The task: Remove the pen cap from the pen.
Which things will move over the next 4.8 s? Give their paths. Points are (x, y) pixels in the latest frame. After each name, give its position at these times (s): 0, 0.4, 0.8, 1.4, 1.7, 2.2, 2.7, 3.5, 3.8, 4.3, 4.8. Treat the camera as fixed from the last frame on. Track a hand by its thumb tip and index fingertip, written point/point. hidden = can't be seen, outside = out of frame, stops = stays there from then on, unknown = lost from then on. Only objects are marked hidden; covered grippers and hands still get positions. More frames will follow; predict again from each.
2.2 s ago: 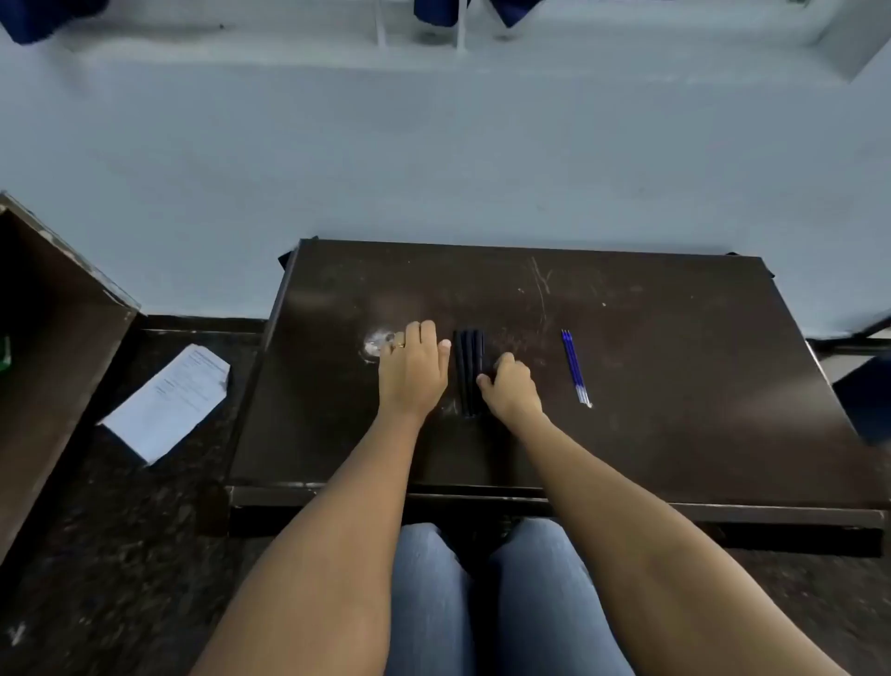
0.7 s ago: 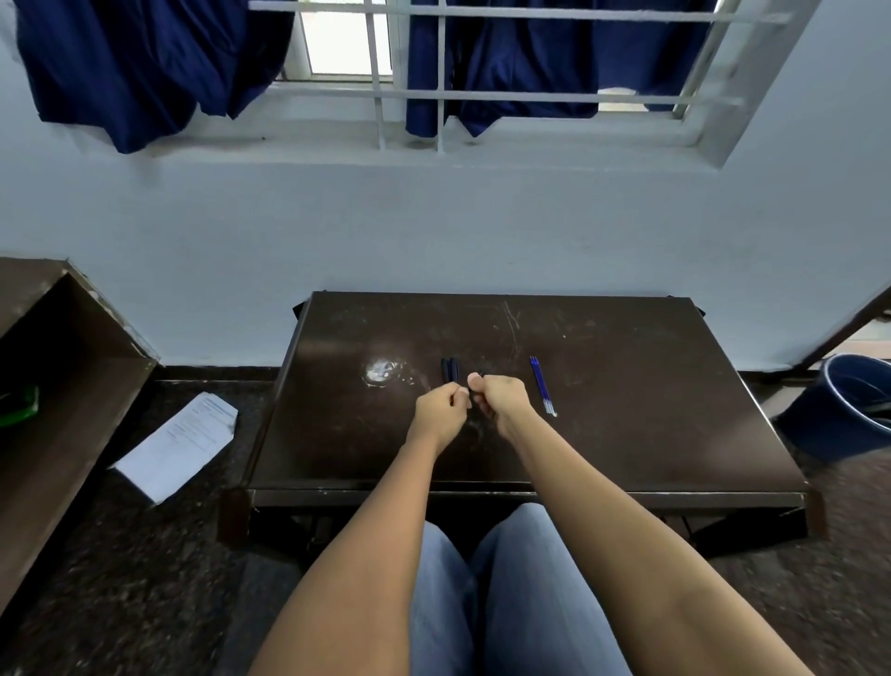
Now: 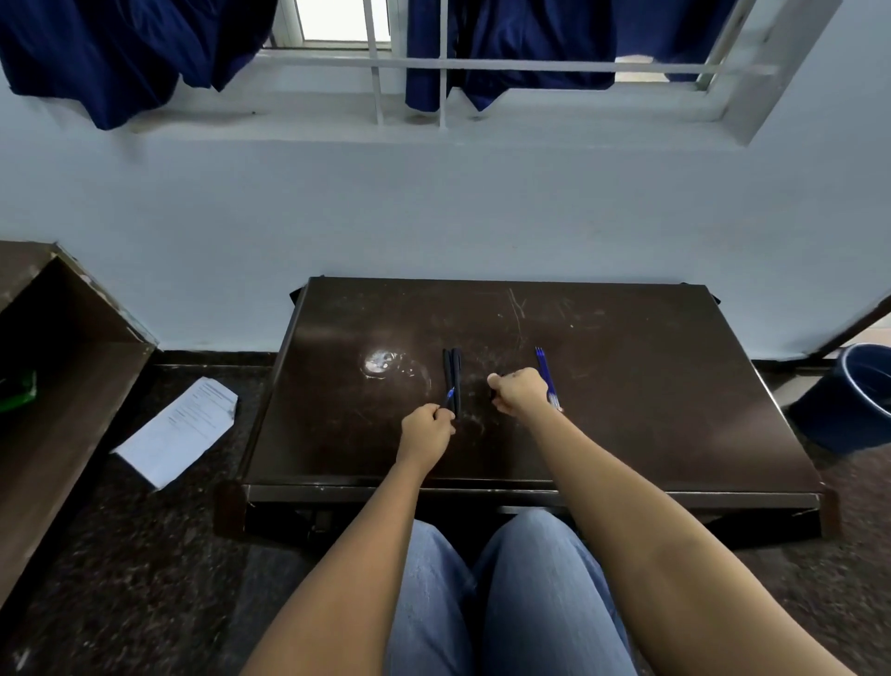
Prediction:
black pen barrel: (444, 410) (444, 406) (448, 407) (456, 407) (466, 411) (473, 418) (479, 406) (474, 417) stops
blue-tipped pen grip section: (450, 394) (452, 393) (454, 389) (478, 383) (490, 386) (494, 378) (502, 377) (498, 380) (503, 385) (502, 387) (508, 363)
left hand: (441, 409)/(453, 415) (443, 403)/(450, 408) (442, 404)/(454, 417) (462, 398)/(465, 432) (472, 405)/(473, 434) (479, 390)/(478, 430) (485, 405)/(485, 413) (471, 395)/(489, 404) (477, 400)/(491, 408) (477, 401)/(493, 405) (464, 405)/(485, 405)
right hand: (491, 377)/(497, 388) (476, 404)/(493, 410) (482, 392)/(484, 404) (464, 384)/(460, 386) (469, 381)/(478, 399) (480, 381)/(474, 390) (500, 379)/(479, 372) (491, 383)/(488, 380) (496, 386)/(489, 378) (502, 390)/(494, 370) (499, 371)/(498, 361)

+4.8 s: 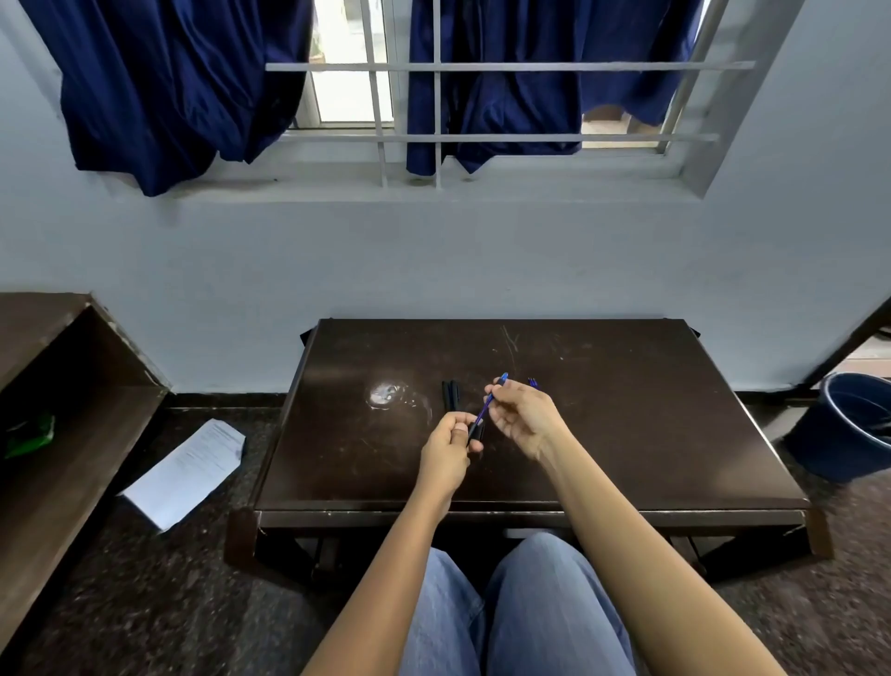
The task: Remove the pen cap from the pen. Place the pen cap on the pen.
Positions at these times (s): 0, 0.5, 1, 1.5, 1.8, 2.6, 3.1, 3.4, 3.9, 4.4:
black pen barrel: (471, 432) (446, 424) (442, 424) (448, 415) (441, 413) (444, 414) (448, 407) (453, 415) (454, 418) (463, 407)
blue-tipped pen grip section: (498, 385) (479, 407) (470, 410) (473, 415) stops
blue ink refill: (484, 410) (455, 399) (449, 398) (455, 383) (451, 346) (452, 365) (461, 364) stops
blue ink refill: hidden hidden hidden hidden hidden hidden hidden (537, 404) (538, 402) (517, 367)
left hand: (460, 422)/(479, 422) (436, 419)/(451, 414) (432, 417)/(446, 412) (442, 406)/(450, 404) (435, 406)/(441, 404) (437, 405)/(445, 404) (441, 399)/(450, 400) (447, 408)/(455, 408) (454, 408)/(461, 409) (456, 400)/(470, 401)
right hand: (491, 392)/(490, 383) (471, 414)/(479, 408) (462, 412)/(473, 411) (450, 394)/(447, 398) (461, 352)/(455, 352) (460, 362)/(456, 362) (516, 359)/(520, 359) (532, 408)/(555, 410) (533, 406)/(549, 409) (508, 372)/(505, 371)

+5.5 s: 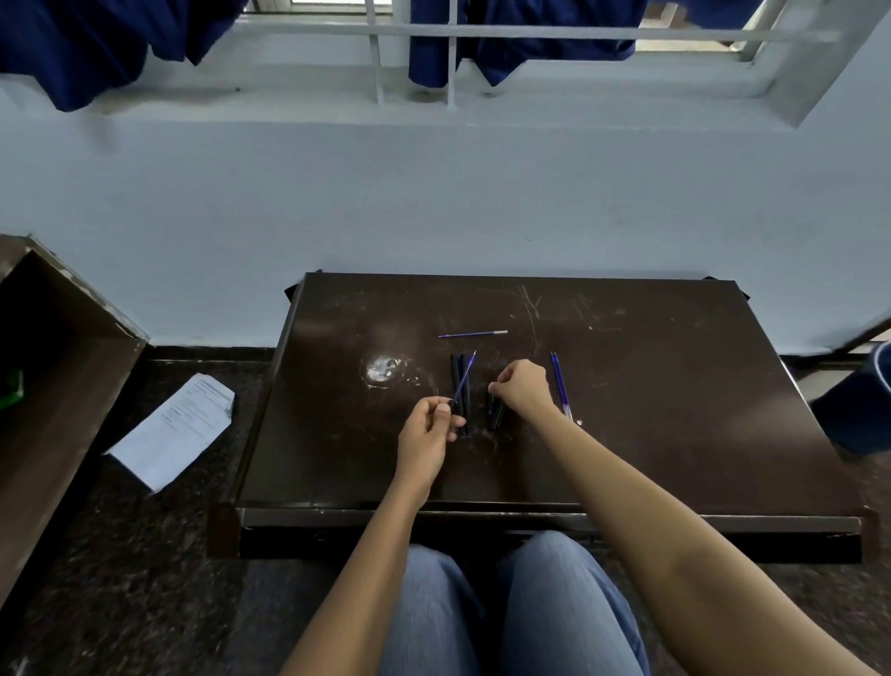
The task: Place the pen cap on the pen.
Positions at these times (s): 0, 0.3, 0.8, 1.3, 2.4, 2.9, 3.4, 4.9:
black pen barrel: (451, 406) (446, 407) (447, 395) (475, 409) (489, 431) (499, 452) (500, 455) (487, 503)
blue-tipped pen grip section: (490, 404) (495, 382) (504, 338) (537, 334) (520, 390) (530, 409) (548, 420) (525, 435)
blue ink refill: (464, 378) (459, 377) (462, 365) (496, 377) hidden hidden hidden hidden
left hand: (445, 404)/(455, 402) (441, 402)/(452, 399) (442, 392)/(453, 386) (470, 399)/(484, 391) (485, 427)/(513, 422) (492, 448)/(524, 467) (507, 459)/(510, 444) (504, 461)/(529, 492)
right hand: (490, 388)/(499, 385) (481, 391)/(507, 381) (513, 329)/(509, 337) (546, 327)/(544, 330) (523, 384)/(515, 388) (522, 410)/(512, 403) (533, 417)/(529, 422) (527, 431)/(503, 430)

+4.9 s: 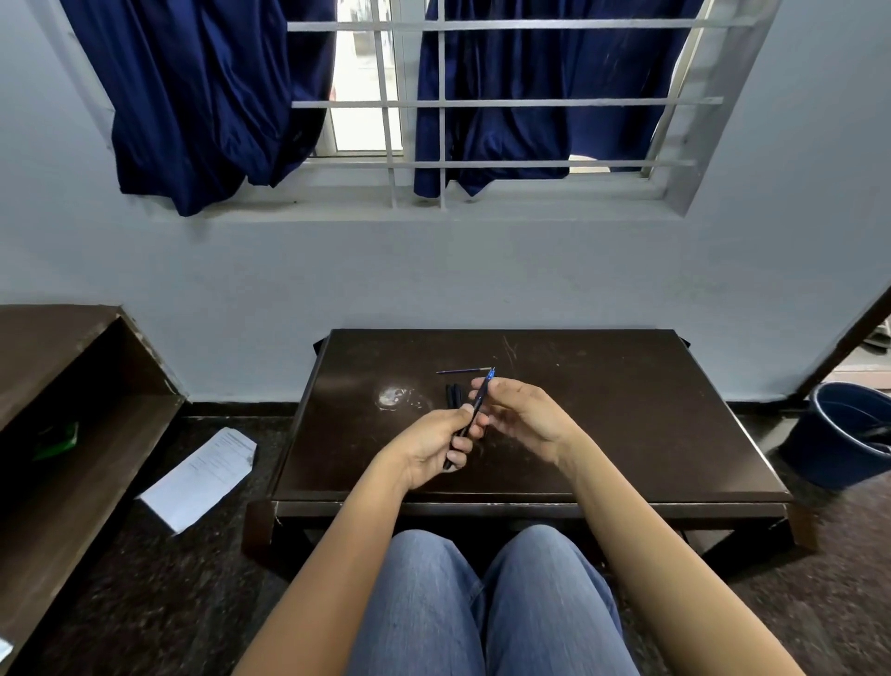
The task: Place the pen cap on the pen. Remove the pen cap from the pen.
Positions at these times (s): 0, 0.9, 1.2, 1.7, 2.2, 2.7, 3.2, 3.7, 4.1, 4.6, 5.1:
black pen barrel: (462, 433) (464, 429) (470, 423) (471, 409) (445, 418) (427, 418) (444, 409) (456, 400) (458, 403) (466, 395) (465, 422)
black pen cap: hidden hidden hidden hidden (482, 426) (484, 410) (487, 395) (483, 366) (483, 374) (479, 371) (476, 402)
blue-tipped pen grip section: (484, 386) (489, 384) (491, 381) (493, 383) (452, 397) (433, 397) (451, 389) (465, 380) (469, 384) hidden hidden
left hand: (473, 406)/(488, 421) (477, 403)/(480, 420) (480, 400)/(480, 419) (468, 401)/(472, 424) (440, 420)/(454, 435) (423, 419)/(439, 432) (439, 412)/(455, 425) (449, 405)/(467, 419) (451, 407)/(469, 422) (464, 393)/(480, 404) (459, 414)/(472, 428)
right hand: (487, 385)/(472, 386) (489, 378)/(467, 366) (485, 382)/(470, 375) (483, 392)/(476, 381) (489, 425)/(482, 414) (481, 435)/(481, 423) (490, 404)/(483, 393) (490, 361)/(481, 362) (484, 365)/(478, 368) (473, 373)/(477, 360) (465, 404)/(472, 395)

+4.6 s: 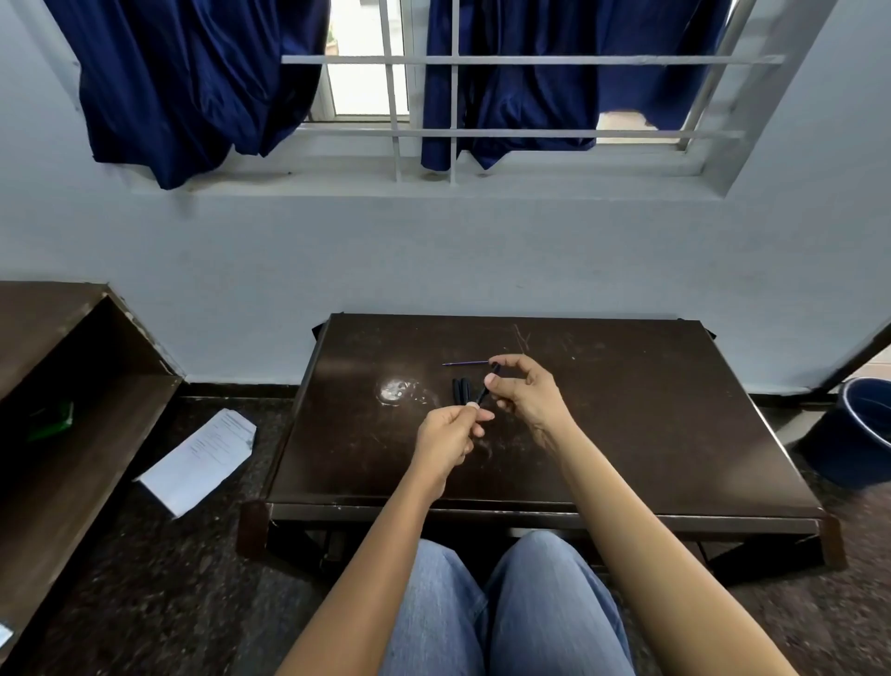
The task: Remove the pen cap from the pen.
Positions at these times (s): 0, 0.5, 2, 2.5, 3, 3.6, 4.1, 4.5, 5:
black pen barrel: (477, 404) (474, 431) (497, 408) stops
black pen cap: (491, 376) (486, 406) (495, 384) stops
black pen barrel: (465, 412) (465, 412) (465, 412) (465, 408) (474, 409) (439, 409) (455, 422) (461, 424) (434, 420)
black pen cap: (464, 389) (464, 389) (464, 389) (464, 389) (477, 389) (442, 389) (470, 405) (478, 409) hidden
blue-tipped pen grip section: hidden hidden hidden hidden hidden hidden hidden (468, 416) (435, 409)
left hand: (475, 404)/(493, 416) (468, 424)/(482, 440) (460, 436)/(475, 444) (450, 441)/(465, 444) (442, 441)/(457, 444) (439, 415)/(452, 418) (463, 414)/(471, 436) (461, 416)/(471, 444) (435, 426)/(440, 428)
right hand: (486, 380)/(490, 364) (475, 411)/(483, 399) (497, 407)/(501, 404) (467, 414)/(472, 414) (471, 416)/(477, 427) (462, 416)/(460, 417) (465, 411)/(459, 412) (484, 401)/(475, 400) (468, 420)/(477, 415)

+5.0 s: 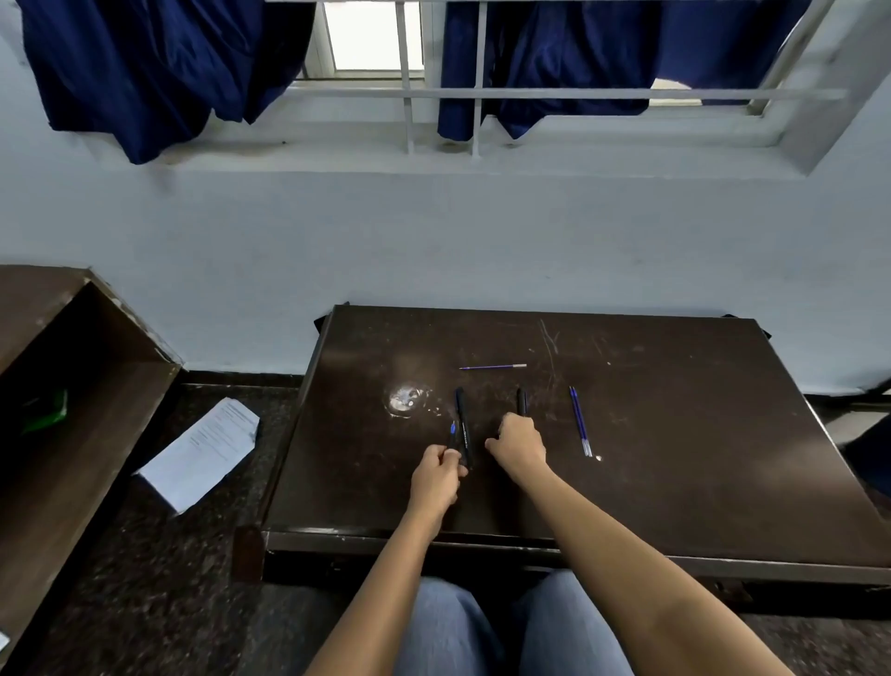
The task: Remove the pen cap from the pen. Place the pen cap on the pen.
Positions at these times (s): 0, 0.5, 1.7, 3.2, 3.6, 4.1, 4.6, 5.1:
black pen barrel: (451, 447) (447, 441) (492, 501) (491, 506) (487, 504) (467, 491) (463, 467) (468, 458)
blue-tipped pen grip section: (452, 432) (451, 421) (508, 430) (504, 452) (506, 434) (515, 412) hidden hidden
blue ink refill: hidden hidden hidden hidden hidden (480, 437) (475, 424) (479, 410)
left hand: (452, 453)/(457, 453) (446, 441)/(460, 446) (499, 444)/(505, 481) (497, 457)/(515, 472) (495, 456)/(511, 464) (471, 457)/(486, 463) (465, 442)/(483, 445) (472, 426)/(488, 433)
right hand: (489, 441)/(500, 435) (482, 424)/(479, 434) (508, 429)/(484, 424) (505, 443)/(492, 432) (498, 439)/(489, 432) (511, 407)/(517, 400) (509, 435)/(507, 427) (478, 423)/(470, 419)

